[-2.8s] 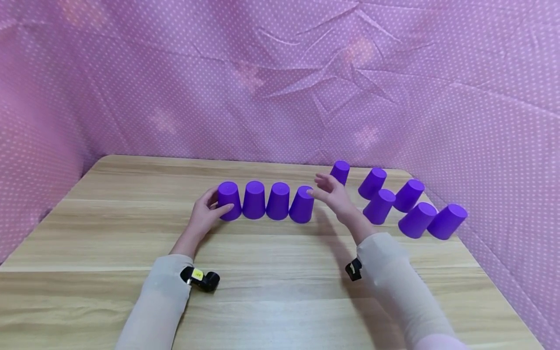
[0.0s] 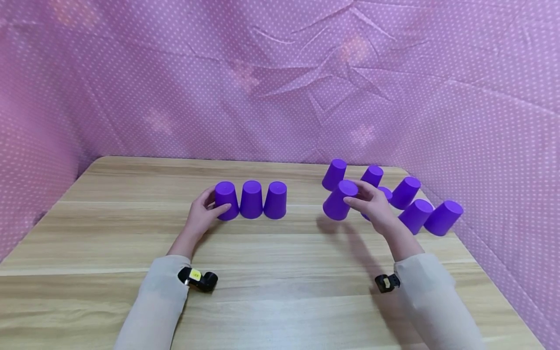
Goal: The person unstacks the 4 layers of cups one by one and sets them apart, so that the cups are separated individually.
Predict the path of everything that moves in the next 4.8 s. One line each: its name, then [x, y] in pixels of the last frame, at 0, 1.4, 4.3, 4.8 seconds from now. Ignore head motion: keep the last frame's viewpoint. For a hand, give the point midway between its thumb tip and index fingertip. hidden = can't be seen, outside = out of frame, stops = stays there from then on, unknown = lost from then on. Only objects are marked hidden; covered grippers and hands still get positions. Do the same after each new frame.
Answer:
purple plastic cup: [339, 200] [405, 229] [458, 247] [457, 247]
right hand: [342, 191] [411, 222] [469, 233] [472, 226]

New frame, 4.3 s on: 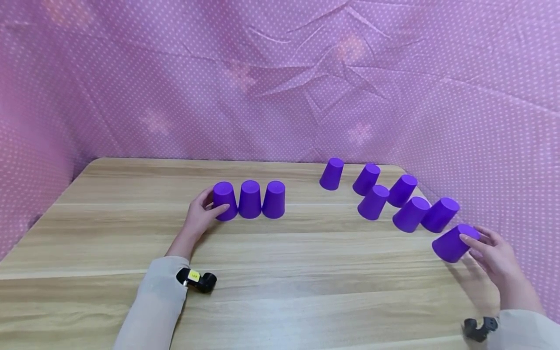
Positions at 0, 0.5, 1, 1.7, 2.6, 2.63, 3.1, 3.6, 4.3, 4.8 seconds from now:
right hand: [465, 230] [468, 223] [465, 201] [421, 175] [343, 171] [341, 171] [304, 177] [279, 185] [269, 189] [278, 187]

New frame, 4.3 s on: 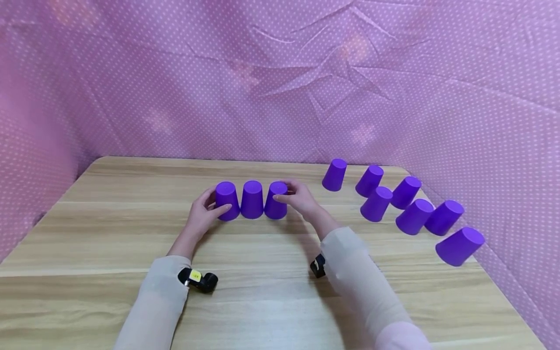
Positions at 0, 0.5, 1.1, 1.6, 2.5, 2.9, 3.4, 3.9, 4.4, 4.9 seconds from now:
purple plastic cup: [277, 200] [283, 199] [297, 199] [319, 208] [370, 223] [389, 228] [401, 236] [405, 240] [408, 244] [407, 238]
right hand: [272, 190] [281, 188] [297, 188] [320, 196] [372, 211] [390, 218] [403, 224] [408, 228] [409, 232] [408, 226]

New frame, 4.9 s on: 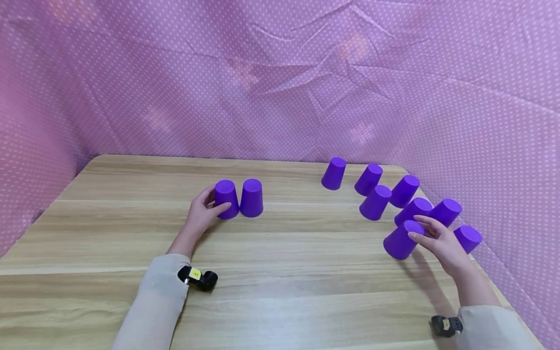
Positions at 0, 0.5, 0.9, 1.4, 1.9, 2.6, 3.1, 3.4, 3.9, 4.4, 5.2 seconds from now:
purple plastic cup: [252, 197] [252, 197] [252, 197] [252, 197] [252, 197] [252, 197] [252, 197] [251, 199] [252, 199] [252, 198] [268, 196]
right hand: [405, 225] [404, 206] [394, 188] [368, 174] [331, 171] [278, 180] [257, 187] [252, 188] [247, 187] [247, 187] [265, 186]

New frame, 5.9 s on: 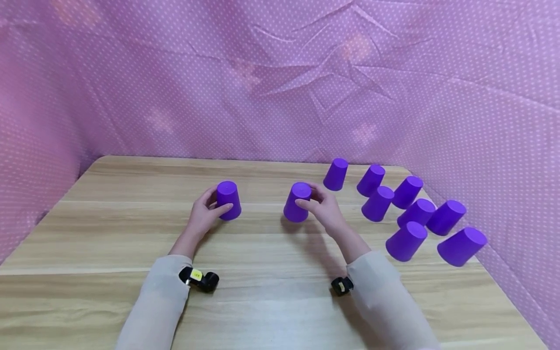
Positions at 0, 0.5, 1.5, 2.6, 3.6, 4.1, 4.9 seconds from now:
purple plastic cup: [297, 202] [320, 212] [345, 229] stops
purple plastic cup: [228, 200] [228, 200] [228, 200] [230, 199] [267, 179] [297, 178] [324, 187]
left hand: [223, 194] [222, 194] [223, 194] [224, 193] [262, 172] [293, 170] [321, 180]
right hand: [296, 192] [322, 201] [345, 219] stops

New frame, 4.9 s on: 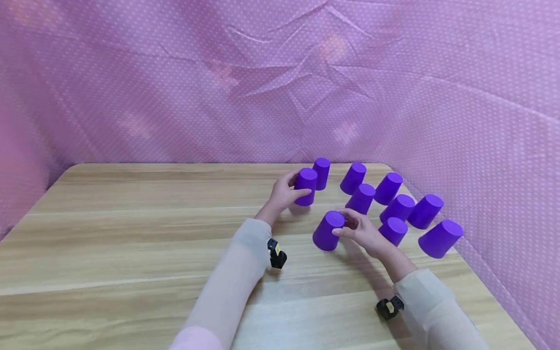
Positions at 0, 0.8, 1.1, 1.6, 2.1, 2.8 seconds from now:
purple plastic cup: [305, 187] [319, 198] stops
left hand: [303, 180] [318, 189] [320, 192] [319, 192] [319, 192] [304, 187]
right hand: [329, 222] [329, 221] [329, 221] [329, 220] [330, 220] [331, 209]

